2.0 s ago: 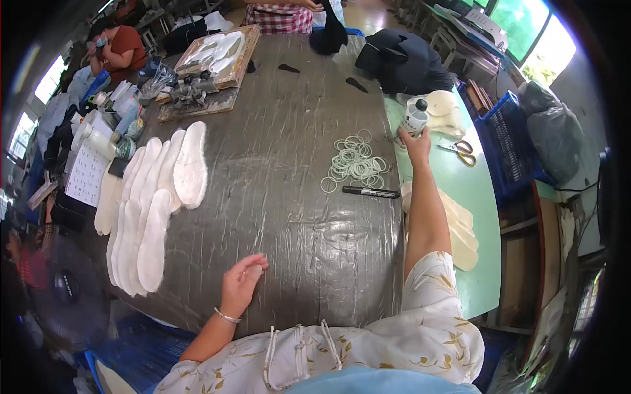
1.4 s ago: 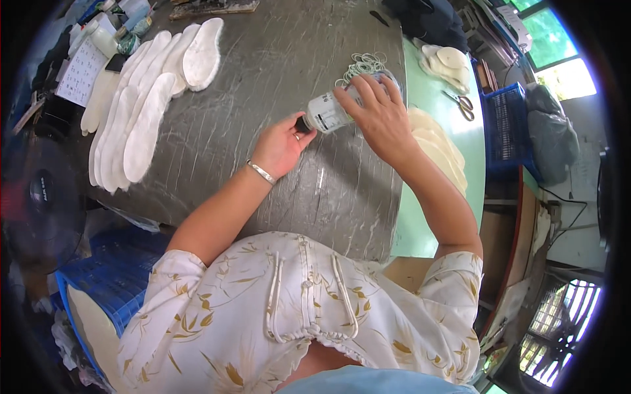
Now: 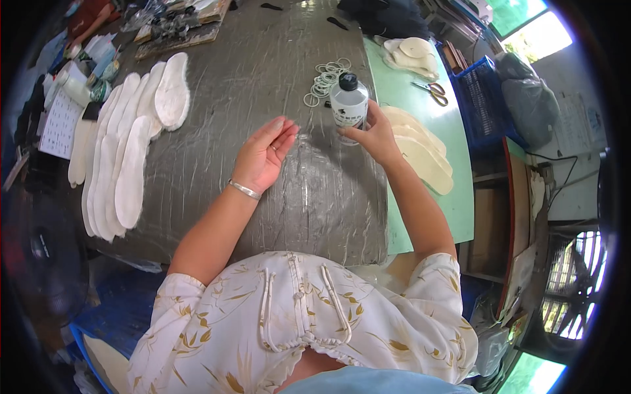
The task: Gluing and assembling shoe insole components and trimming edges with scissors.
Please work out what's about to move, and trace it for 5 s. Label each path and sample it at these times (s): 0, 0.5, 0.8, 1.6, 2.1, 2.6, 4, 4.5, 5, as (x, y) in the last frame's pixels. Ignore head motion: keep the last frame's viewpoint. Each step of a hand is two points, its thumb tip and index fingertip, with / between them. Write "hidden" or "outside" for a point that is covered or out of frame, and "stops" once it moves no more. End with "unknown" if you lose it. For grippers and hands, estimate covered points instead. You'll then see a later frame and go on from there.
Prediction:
clear plastic bottle with black cap: (349, 108) (398, 71) stops
left hand: (277, 124)/(283, 120) (267, 142)/(271, 135) (277, 139)/(280, 134) (240, 150)/(269, 135) (251, 181)/(269, 163) (251, 181)/(254, 175) (249, 195)/(263, 176) (236, 187)/(236, 161) (227, 186)/(237, 173)
right hand: (344, 131)/(354, 99) (384, 74)/(400, 72) (391, 85)/(413, 76) (253, 150)/(257, 111) (245, 173)/(230, 157) (253, 191)/(239, 171) (255, 214)/(241, 188) (243, 197)/(227, 201) (231, 187)/(214, 192)

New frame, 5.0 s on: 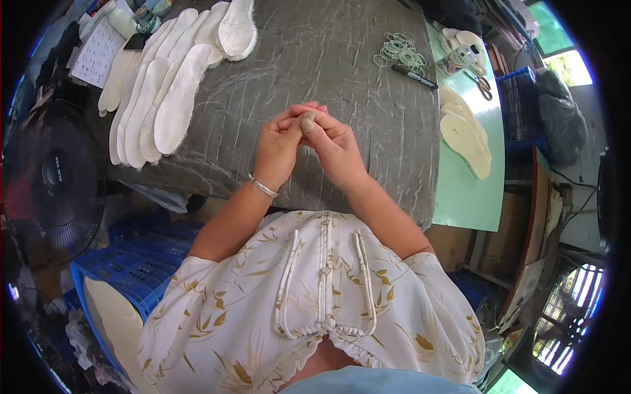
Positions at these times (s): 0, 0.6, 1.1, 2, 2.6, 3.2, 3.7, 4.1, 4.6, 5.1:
white fleece insole: (180, 98) (180, 98) (185, 94) (193, 83) (208, 35) (315, 38) (346, 120) (349, 124) (345, 164) (345, 164)
left hand: (306, 114)/(315, 105) (224, 141)/(224, 141) (170, 136)/(172, 139) (179, 143)/(171, 140) (178, 143)/(167, 142) (180, 141)/(173, 134) (278, 108)/(274, 96) (287, 88)/(282, 91) (268, 152)/(253, 146) (128, 293)/(117, 299)
right hand: (314, 113)/(290, 117) (265, 122)/(261, 122) (253, 150)/(246, 150) (201, 83)/(204, 87) (234, 15)/(236, 9) (338, 73)/(332, 65) (419, 165)/(418, 161) (401, 156)/(397, 161) (420, 162)/(420, 171) (390, 117)/(385, 114)

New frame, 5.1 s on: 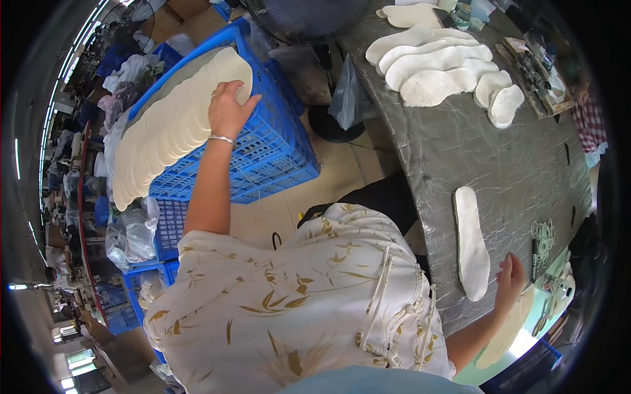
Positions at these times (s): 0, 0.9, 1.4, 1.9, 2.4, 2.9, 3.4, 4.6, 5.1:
beige insole marked L: (225, 81) (176, 36) outside (547, 47) (565, 245) (539, 273) (490, 259) (466, 250) (464, 250)
left hand: (253, 94)/(240, 84) (138, 21)/(132, 28) outside unknown
right hand: (509, 258)/(507, 254) (503, 249)/(501, 246) (498, 237)/(498, 235) unknown

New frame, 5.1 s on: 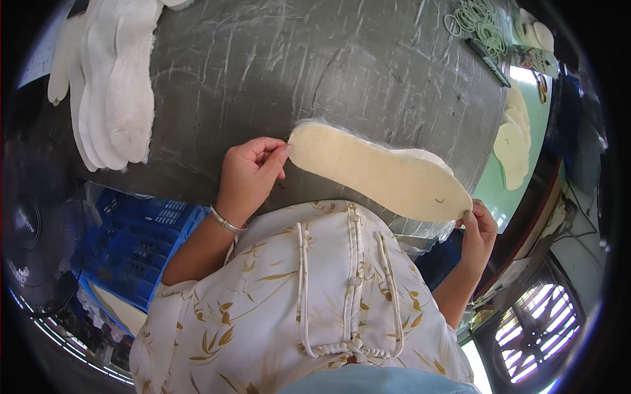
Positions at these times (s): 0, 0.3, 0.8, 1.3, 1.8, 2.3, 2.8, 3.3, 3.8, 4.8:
white fleece insole: (399, 151) (399, 151) (399, 151) (399, 151) (399, 151) (399, 151) (399, 151) (399, 151) (399, 151) (466, 131)
beige insole marked L: (380, 173) (376, 173) (372, 173) (372, 175) (371, 173) (369, 173) (396, 164) (391, 169) (381, 165) hidden
left hand: (289, 149)/(289, 149) (280, 148)/(280, 150) (273, 151)/(271, 153) (266, 154)/(264, 155) (255, 152)/(253, 154) (251, 149)/(248, 154) (408, 205)/(421, 181) (424, 193)/(429, 182) (437, 187)/(431, 182) unknown
right hand: (465, 212)/(463, 207) (462, 203)/(457, 199) (452, 200)/(448, 197) (448, 195)/(444, 191) (443, 190)/(439, 190) (440, 187)/(436, 189) (445, 180)/(436, 179) (436, 181)/(431, 177) (458, 181)/(463, 165) (572, 231)/(591, 232)

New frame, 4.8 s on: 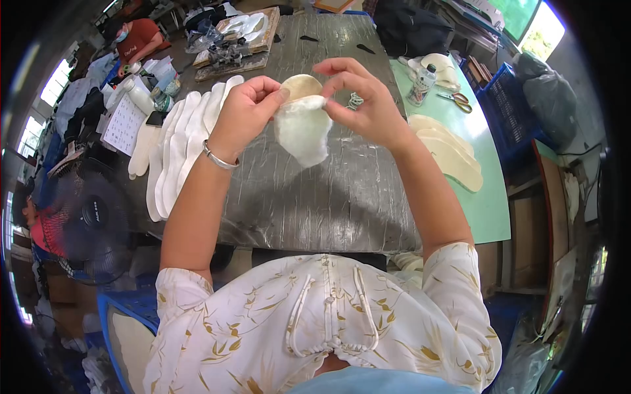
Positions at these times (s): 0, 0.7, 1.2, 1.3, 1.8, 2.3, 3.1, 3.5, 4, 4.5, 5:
white fleece insole: (303, 131) (315, 143) (322, 150) (323, 149) (312, 161) (292, 159) (287, 166) (287, 168) (284, 166) (285, 160) (290, 156)
beige insole marked L: (301, 87) (306, 99) (312, 108) (313, 109) (304, 118) (301, 124) (305, 138) (304, 140) (305, 139) (309, 133) (315, 131)
left hand: (282, 91)/(285, 94) (286, 110)/(290, 106) (291, 125)/(297, 120) (292, 127)/(297, 121) (296, 133)/(301, 119) (274, 131)/(279, 119) (260, 139)/(267, 125) (264, 145)/(271, 128) (248, 133)/(253, 115) (251, 129)/(255, 111) (242, 128)/(249, 104)
right hand: (327, 105)/(326, 94) (330, 120)/(329, 113) (333, 119)/(334, 114) (333, 120)/(334, 115) (319, 132)/(323, 126) (321, 152)/(328, 138) (325, 157)/(331, 153) (327, 156)/(334, 153) (336, 168)/(331, 154) (338, 161)/(341, 152) (341, 157)/(349, 153)

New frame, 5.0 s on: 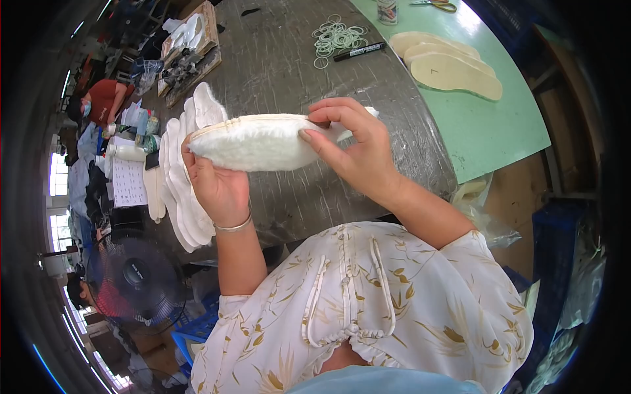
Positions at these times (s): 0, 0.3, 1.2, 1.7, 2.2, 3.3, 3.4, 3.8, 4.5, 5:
white fleece insole: (271, 146) (271, 145) (279, 146) (304, 147) (334, 134) (322, 155) (321, 157) (322, 157) (330, 153) (331, 160)
beige insole marked L: (268, 118) (271, 119) (274, 117) (298, 126) (340, 119) (322, 139) (321, 141) (321, 141) (332, 140) (328, 138)
left hand: (197, 155)/(192, 128) (198, 154)/(193, 127) (201, 150)/(200, 126) (283, 140)/(273, 99) (296, 146)/(300, 133) (305, 158)/(308, 148) (305, 159)/(308, 149) (301, 159)/(305, 148) (328, 155)/(327, 144) (319, 150)/(323, 140)
right hand: (310, 133)/(318, 124) (312, 142)/(318, 135) (316, 134)/(322, 129) (316, 135)/(316, 122) (407, 113)/(413, 88) (352, 149)/(346, 143) (352, 148)/(349, 143) (348, 144)/(351, 140) (347, 146)/(348, 142) (352, 150)/(348, 145)

